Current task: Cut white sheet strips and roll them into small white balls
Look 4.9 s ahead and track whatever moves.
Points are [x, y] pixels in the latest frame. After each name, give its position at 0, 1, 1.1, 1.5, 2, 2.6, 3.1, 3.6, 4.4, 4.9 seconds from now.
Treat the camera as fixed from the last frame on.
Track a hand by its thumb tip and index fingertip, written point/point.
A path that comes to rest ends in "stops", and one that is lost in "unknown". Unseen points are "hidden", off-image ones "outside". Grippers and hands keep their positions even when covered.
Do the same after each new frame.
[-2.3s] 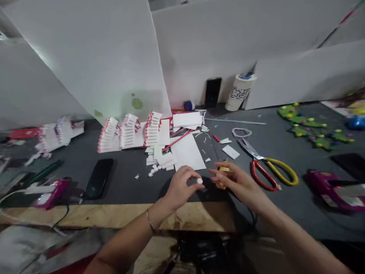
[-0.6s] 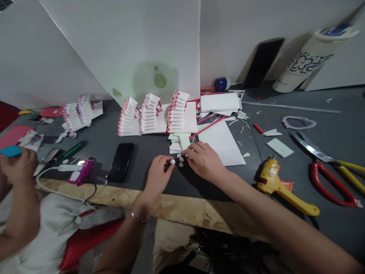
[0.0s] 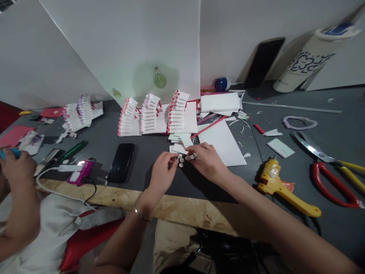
white rolled sheet strip: [192, 157] [198, 165] [204, 164] [218, 160] [238, 188] [238, 184] [240, 184] [240, 185] [239, 185] [237, 183]
left hand: [175, 161]/[179, 158] [200, 167]/[199, 165] [208, 167]/[205, 163] [221, 159]/[216, 159] [247, 195]/[231, 183] [241, 185]/[232, 184] [245, 193]/[234, 181] [237, 185]/[233, 187] [239, 188]/[234, 180] [246, 190]/[235, 181]
right hand: [191, 159]/[185, 152] [275, 178]/[266, 173] [272, 180]/[263, 174] [255, 187]/[254, 193] [238, 188]/[236, 187] [237, 188]/[235, 181] [239, 188]/[236, 185] [238, 189]/[237, 188] [244, 187]/[238, 185] [241, 189]/[236, 184]

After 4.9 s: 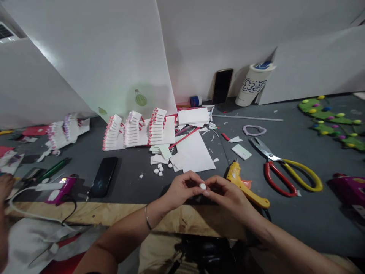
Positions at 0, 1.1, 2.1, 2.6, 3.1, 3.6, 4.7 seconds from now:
left hand: [207, 192]/[202, 185] [205, 188]/[205, 185] [204, 191]/[205, 186] [204, 188]/[206, 185] [203, 185]/[202, 180] [206, 193]/[206, 190] [204, 187]/[205, 184]
right hand: [204, 191]/[203, 188] [205, 188]/[206, 193] [205, 188]/[208, 196] [207, 186]/[206, 192] [209, 187]/[208, 192] [206, 189]/[204, 193] [208, 187]/[206, 189]

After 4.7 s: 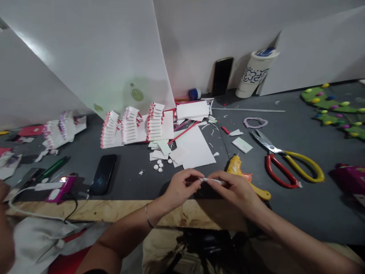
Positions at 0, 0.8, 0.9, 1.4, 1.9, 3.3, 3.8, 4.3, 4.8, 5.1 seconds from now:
white rolled sheet strip: [207, 180] [213, 181] [212, 178] [185, 159] [185, 158] [198, 157] [197, 162] [198, 158] [196, 165] [197, 162]
left hand: [204, 182]/[205, 179] [209, 181]/[204, 181] [206, 178]/[201, 178] [181, 159]/[176, 158] [185, 165]/[181, 159] [185, 164]/[181, 165] [185, 164]/[179, 164] [184, 165]/[183, 166] stops
right hand: [209, 182]/[206, 184] [209, 181]/[208, 186] [210, 177]/[208, 180] [184, 163]/[183, 161] [185, 154]/[191, 161] [184, 160]/[184, 163] [182, 161]/[184, 165] stops

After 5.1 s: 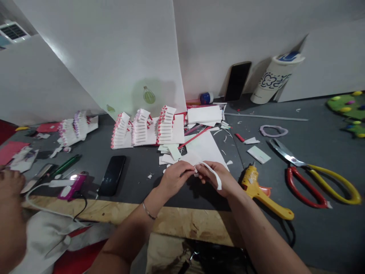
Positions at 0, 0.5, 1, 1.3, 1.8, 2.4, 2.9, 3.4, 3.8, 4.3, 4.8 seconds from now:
white rolled sheet strip: [210, 169] [212, 169] [205, 170] [204, 169] [206, 174] [208, 183] [210, 184] [210, 188] [211, 187] [209, 188] [204, 183]
left hand: [193, 172]/[195, 172] [192, 172]/[197, 173] [193, 170]/[193, 163] [192, 167]/[189, 164] [192, 168]/[192, 168] [195, 170]/[196, 169] [195, 170]/[195, 170] [192, 174]/[195, 173] [196, 176]/[196, 171] [188, 172]/[191, 171] [191, 169]/[195, 164]
right hand: [194, 169]/[197, 174] [195, 169]/[197, 171] [195, 166]/[198, 168] [196, 167]/[197, 165] [252, 151]/[227, 148] [194, 170]/[195, 173] [193, 170]/[196, 174] [191, 174]/[194, 176] [192, 173]/[194, 177] [189, 171]/[192, 175] [192, 168]/[194, 171]

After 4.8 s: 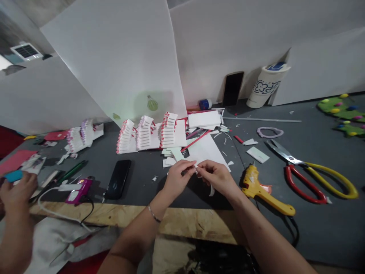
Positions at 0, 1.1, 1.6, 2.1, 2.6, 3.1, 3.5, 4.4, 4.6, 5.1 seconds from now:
white rolled sheet strip: [208, 181] [203, 183] [202, 180] [203, 178] [202, 179] [195, 171] [198, 169] stops

